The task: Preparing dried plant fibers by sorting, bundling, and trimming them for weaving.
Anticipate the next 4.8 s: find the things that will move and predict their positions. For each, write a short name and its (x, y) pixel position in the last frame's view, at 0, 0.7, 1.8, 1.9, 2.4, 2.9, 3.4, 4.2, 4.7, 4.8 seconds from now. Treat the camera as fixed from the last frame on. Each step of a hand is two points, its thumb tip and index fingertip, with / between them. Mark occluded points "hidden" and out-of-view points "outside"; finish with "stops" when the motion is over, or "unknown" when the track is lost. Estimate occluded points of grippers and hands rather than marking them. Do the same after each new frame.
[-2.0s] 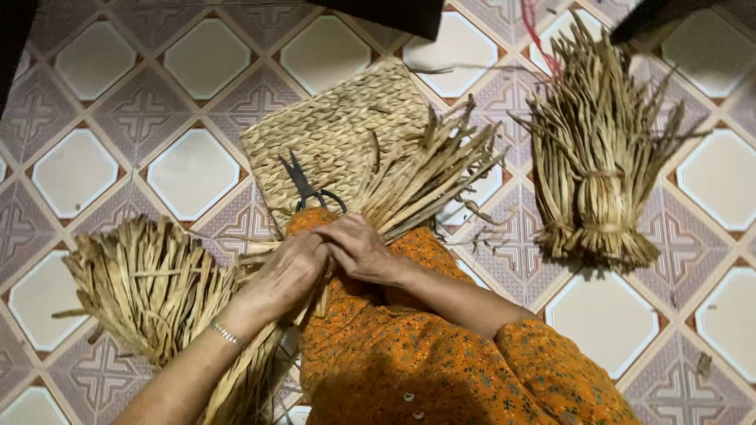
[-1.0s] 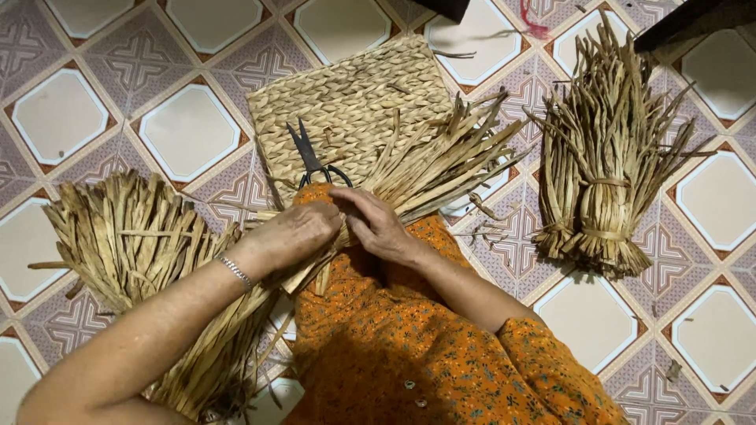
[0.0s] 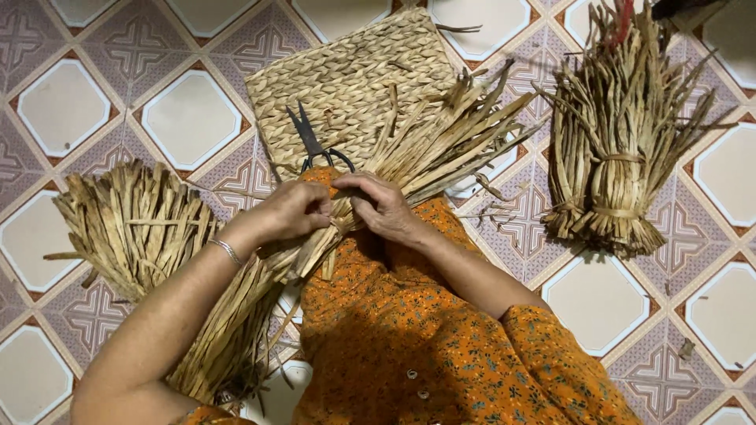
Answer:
tied bundle of long dried fibers: (337, 213) (342, 206) (314, 195) (322, 207) (345, 219) (378, 210) (421, 194) (395, 205) (259, 159) (230, 123)
left hand: (327, 222)/(318, 222) (312, 209)/(330, 199) (287, 260)/(276, 192) (291, 275)/(274, 216) (292, 295)/(276, 240) (329, 289)/(312, 200) (375, 263)/(370, 194) (357, 289)/(340, 204) (279, 185)/(266, 154) (244, 136)/(240, 130)
right hand: (355, 198)/(338, 183) (347, 182)/(332, 166) (414, 161)/(378, 152) (419, 147)/(389, 134) (456, 124)/(434, 96) (469, 135)/(468, 82) (488, 112)/(480, 93) (480, 104)/(471, 103) (488, 119)/(479, 118) (430, 173)/(424, 141)

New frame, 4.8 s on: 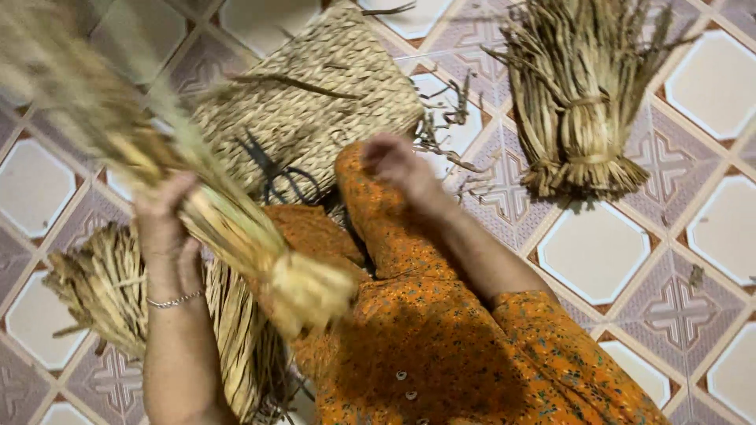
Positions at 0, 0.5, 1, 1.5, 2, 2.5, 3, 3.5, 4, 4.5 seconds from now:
tied bundle of long dried fibers: (165, 171) (324, 50) (721, 61) (646, 99) (637, 110) (632, 98) (678, 129) (678, 129) hidden hidden
loose bunch of flat dried fibers: hidden hidden hidden hidden hidden hidden hidden hidden (256, 342) (269, 352)
left hand: (189, 178)/(185, 171) (285, 69)/(262, 45) (385, 142)/(386, 132) (386, 128)/(388, 120) (382, 128)/(383, 120) (374, 132)/(374, 122) (272, 155)/(272, 147) (224, 282)/(221, 282) (259, 336)/(211, 354) (251, 390)/(243, 424)
right hand: (383, 173)/(374, 140) (445, 159)/(435, 133) outside (659, 164)/(663, 146) (611, 182)/(634, 155) (586, 172)/(614, 155) (608, 173)/(634, 158) (487, 161)/(482, 153) (428, 130)/(418, 127) (389, 98)/(380, 95)

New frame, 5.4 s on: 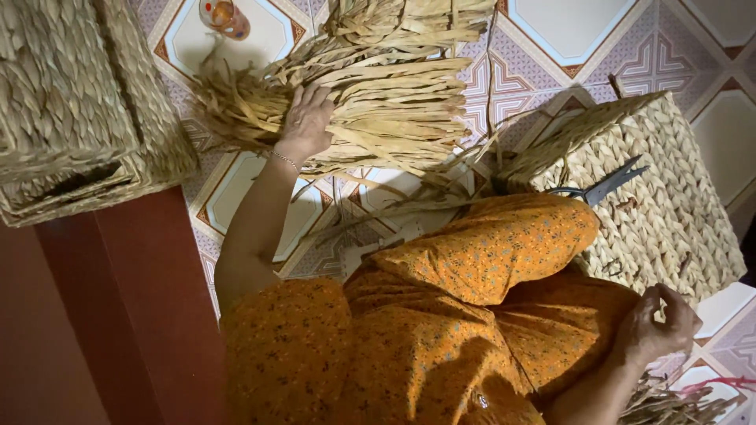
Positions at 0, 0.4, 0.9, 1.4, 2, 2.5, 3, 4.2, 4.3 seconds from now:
loose bunch of flat dried fibers: (331, 116) (325, 124) (326, 109) (360, 112) (392, 118) (380, 125) (388, 115) (479, 92) (485, 89)
left hand: (327, 135)/(328, 107) (327, 132)/(337, 114) (340, 115)/(340, 120) (396, 138)/(398, 125) (372, 185)/(365, 183) (365, 139)/(367, 134) (398, 146)/(404, 135) (383, 112)/(390, 115) (386, 110)/(392, 102)
right hand: (654, 298)/(657, 291) (654, 279)/(659, 273) (468, 178)/(490, 148) (389, 139)/(402, 76) (409, 135)/(402, 112) (394, 145)/(389, 114) (392, 138)/(417, 84) (466, 119)/(464, 94) (465, 116)/(467, 94)

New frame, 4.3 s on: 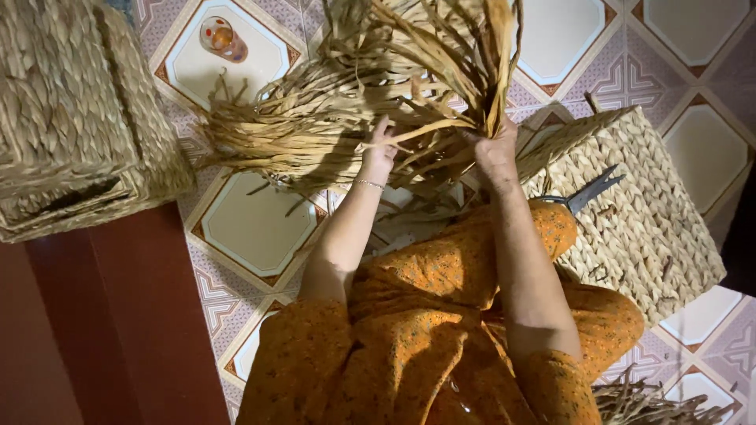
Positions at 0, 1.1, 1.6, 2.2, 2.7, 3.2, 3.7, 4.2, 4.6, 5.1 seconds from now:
loose bunch of flat dried fibers: (484, 104) (549, 87) (744, 89) outside outside outside outside (710, 194) (591, 246) (572, 257)
left hand: (381, 123)/(386, 114) (522, 109)/(522, 79) (745, 78)/(726, 72) outside outside outside outside (700, 117)/(703, 116) (554, 182)/(555, 184) (510, 285)/(521, 281)
right hand: (465, 131)/(467, 109) (519, 97)/(526, 87) (733, 69)/(743, 68) outside outside outside outside (731, 288)/(706, 202) (657, 285)/(654, 258) (644, 293)/(638, 275)

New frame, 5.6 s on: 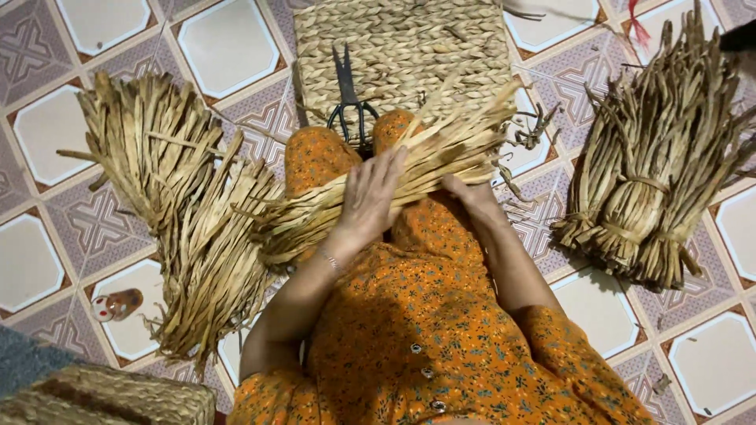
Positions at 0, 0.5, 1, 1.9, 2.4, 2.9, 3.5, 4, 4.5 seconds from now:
loose bunch of flat dried fibers: (384, 187) (382, 191) (383, 192) (384, 192) (392, 190) (383, 194) (377, 202) (375, 205) (373, 209)
left hand: (399, 207)/(399, 144) (394, 226)/(398, 160) (404, 229)/(395, 209) (472, 200)/(469, 199) (399, 177)/(397, 169) (455, 181)/(450, 154) (418, 257)/(422, 156) (407, 267)/(408, 169) (401, 241)/(397, 164)
right hand: (447, 171)/(458, 157) (520, 130)/(526, 108) (506, 145)/(511, 138) (477, 165)/(479, 160) (541, 142)/(543, 134) (498, 145)/(503, 129) (532, 127)/(492, 101) (546, 138)/(508, 111) (490, 145)/(485, 137)

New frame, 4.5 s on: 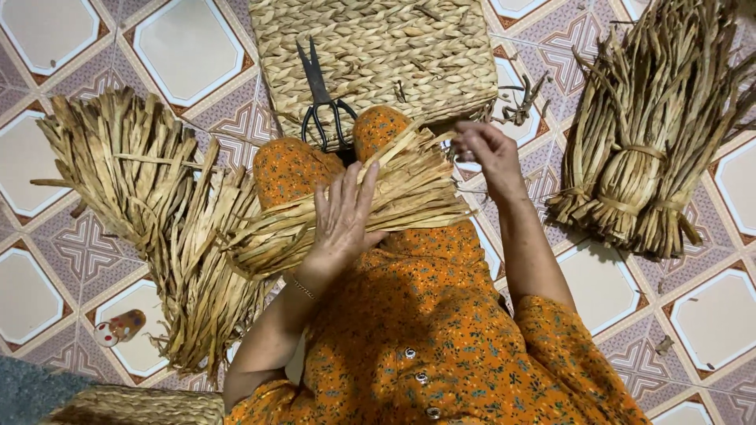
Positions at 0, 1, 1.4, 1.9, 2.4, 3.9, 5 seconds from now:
loose bunch of flat dried fibers: (352, 210) (358, 218) (354, 217) (358, 209) (352, 202) (273, 153) (292, 179)
single dried fiber strand: hidden hidden (334, 140) (320, 152) (320, 152) hidden hidden
left hand: (386, 239)/(371, 162) (373, 212)/(389, 179) (383, 210)/(378, 179) (385, 221)/(379, 153) (359, 193)/(369, 160) (301, 165)/(286, 150) (322, 182)/(310, 179)

